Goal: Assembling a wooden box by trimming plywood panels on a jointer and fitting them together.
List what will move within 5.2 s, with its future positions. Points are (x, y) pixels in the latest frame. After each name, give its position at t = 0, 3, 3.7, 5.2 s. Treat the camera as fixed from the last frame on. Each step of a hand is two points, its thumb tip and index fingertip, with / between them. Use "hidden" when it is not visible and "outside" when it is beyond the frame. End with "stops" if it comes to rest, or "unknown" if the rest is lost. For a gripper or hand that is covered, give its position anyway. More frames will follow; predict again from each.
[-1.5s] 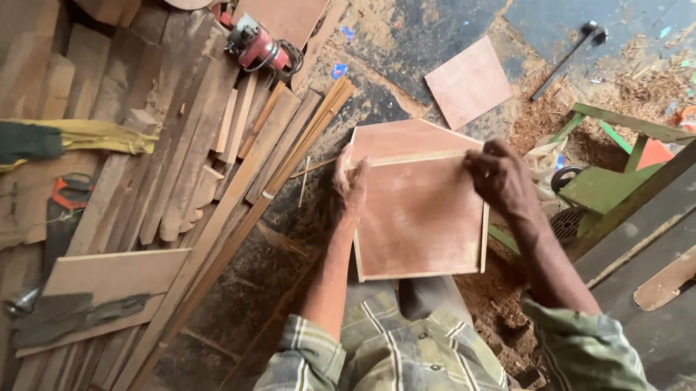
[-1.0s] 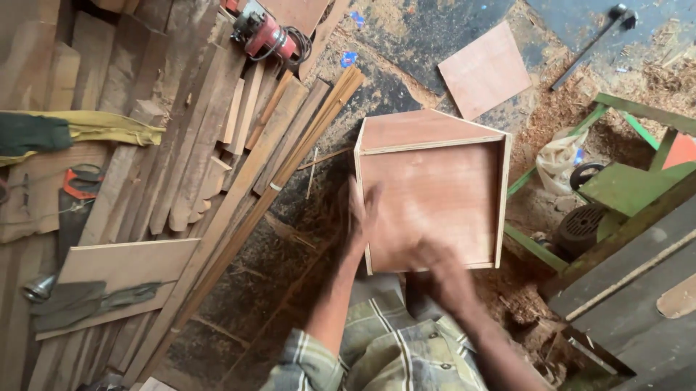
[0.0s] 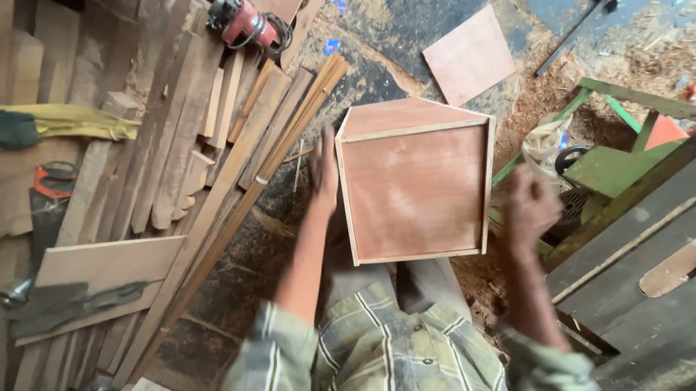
long plywood box: (414, 182) (429, 141) hidden (392, 154)
square plywood panel: (469, 56) (469, 56) (469, 56) outside
left hand: (330, 131)/(329, 128) (269, 162)/(281, 145) unknown
right hand: (518, 176)/(510, 197) (413, 223)/(412, 212) (465, 112)/(471, 117) (542, 35)/(545, 30)

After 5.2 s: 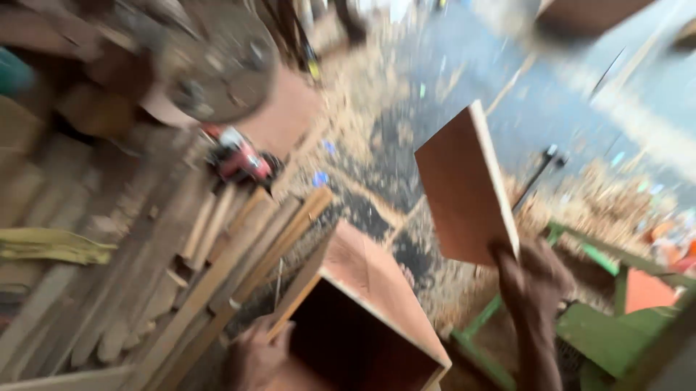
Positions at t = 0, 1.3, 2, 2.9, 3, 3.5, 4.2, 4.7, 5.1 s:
square plywood panel: (468, 187) (318, 390) (320, 362) (340, 364) (345, 370) (362, 313) (348, 283) (352, 311) (365, 339)
left hand: (288, 324)/(276, 313) outside outside (274, 369)/(273, 355) (272, 366)/(272, 351) (263, 336)/(263, 316) (258, 313)/(259, 292) (259, 338)/(259, 317) (268, 352)/(270, 333)
right hand: (500, 249)/(504, 243) outside/(409, 355) (404, 374)/(407, 330) (442, 378)/(448, 341) (442, 380)/(443, 350) outside/(414, 390) outside outside outside

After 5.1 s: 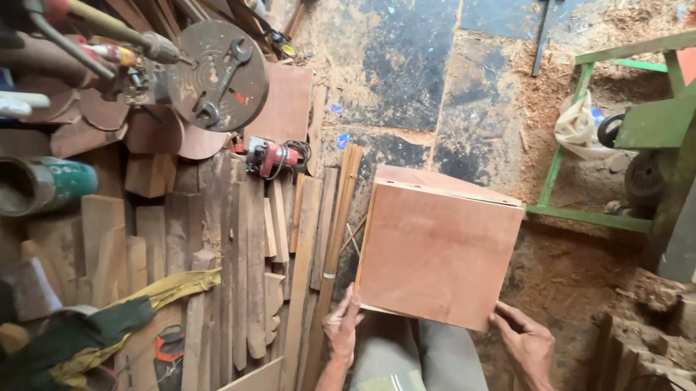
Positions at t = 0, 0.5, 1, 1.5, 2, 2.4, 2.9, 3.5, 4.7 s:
square plywood panel: (437, 255) (433, 251) (536, 311) outside outside outside outside outside outside
left hand: (356, 298)/(352, 286) (350, 287)/(345, 274) (431, 332)/(427, 304) outside outside outside outside outside (533, 335)/(525, 304)
right hand: (495, 317)/(498, 301) (477, 306)/(486, 300) outside/(652, 390) outside outside outside outside outside outside/(671, 370)

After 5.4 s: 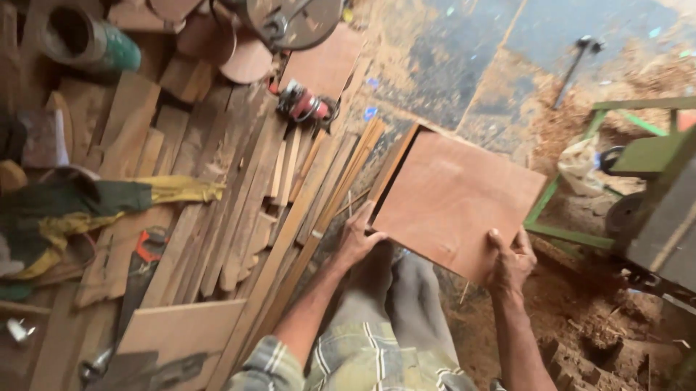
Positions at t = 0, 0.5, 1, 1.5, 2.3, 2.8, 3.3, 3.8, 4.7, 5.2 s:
square plywood panel: (457, 204) (461, 199) (446, 196) (459, 214) (458, 213) (444, 205) (436, 220) hidden hidden (439, 220)
left hand: (386, 237)/(372, 200) (375, 218)/(376, 203) (364, 198)/(366, 192) (411, 206)/(395, 183) (392, 169)/(389, 155) (406, 142)/(417, 119) (402, 158)/(410, 151) (399, 182)/(391, 145) (394, 157)/(394, 139) (391, 185)/(378, 159)
right hand: (492, 233)/(510, 216) (502, 226)/(506, 219) (490, 218)/(487, 222) (511, 238)/(498, 251) (491, 227)/(490, 217) (480, 231)/(491, 247) (468, 239)/(484, 269) (418, 234)/(422, 234) (393, 245)/(396, 254) (486, 237)/(487, 224)

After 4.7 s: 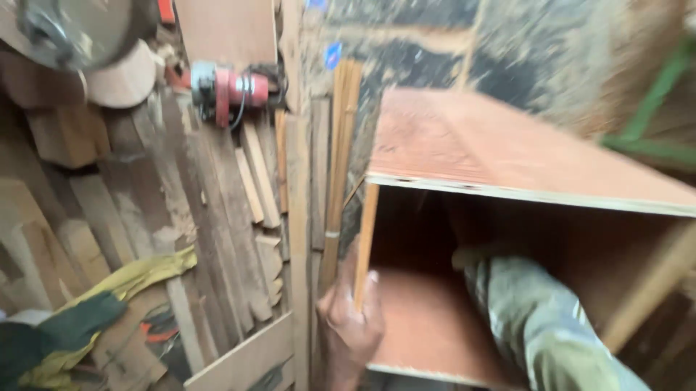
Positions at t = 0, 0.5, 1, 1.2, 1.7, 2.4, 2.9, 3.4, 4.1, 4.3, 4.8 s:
square plywood panel: hidden (471, 326) (478, 310) (475, 297) (476, 312) (472, 293) (476, 299) (459, 327) (450, 354) (455, 343) outside
left hand: (367, 266)/(355, 231) (382, 283)/(346, 246) (371, 287)/(373, 259) (373, 278)/(369, 256) (376, 300)/(368, 284) (374, 284)/(370, 277) (369, 297)/(369, 291) (385, 251)/(362, 218) (514, 312)/(515, 289) (560, 310)/(558, 269) (597, 373)/(580, 320)
right hand: (412, 240)/(420, 246) (555, 348)/(548, 313) (565, 321)/(557, 301) (558, 313)/(549, 292) (554, 327)/(562, 312) (546, 307)/(557, 303) (545, 308)/(556, 305) (538, 327)/(560, 335) (513, 341)/(529, 340) (511, 319)/(527, 303) outside

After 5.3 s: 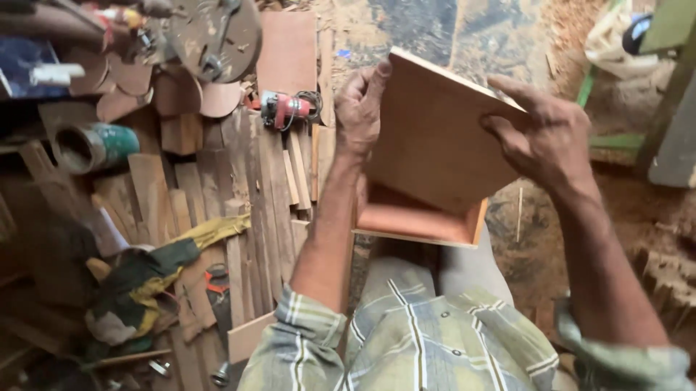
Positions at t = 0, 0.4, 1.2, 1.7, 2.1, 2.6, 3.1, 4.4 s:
square plywood panel: (440, 133) (436, 160) (426, 160) (434, 163) (466, 177) (444, 166) (438, 165) (430, 178)
left hand: (382, 71)/(389, 88) (375, 115)/(377, 132) (366, 176)/(366, 189) (382, 219)/(383, 210) (442, 242)/(444, 241) (416, 228)/(419, 237) (406, 229)/(414, 235) (514, 146)/(512, 116)
right hand: (487, 116)/(492, 87) (460, 124)/(454, 99) (456, 121)/(451, 99) (494, 205)/(504, 194) (505, 210)/(512, 201) (485, 193)/(485, 176) (478, 196)/(504, 205) (463, 199)/(486, 198)

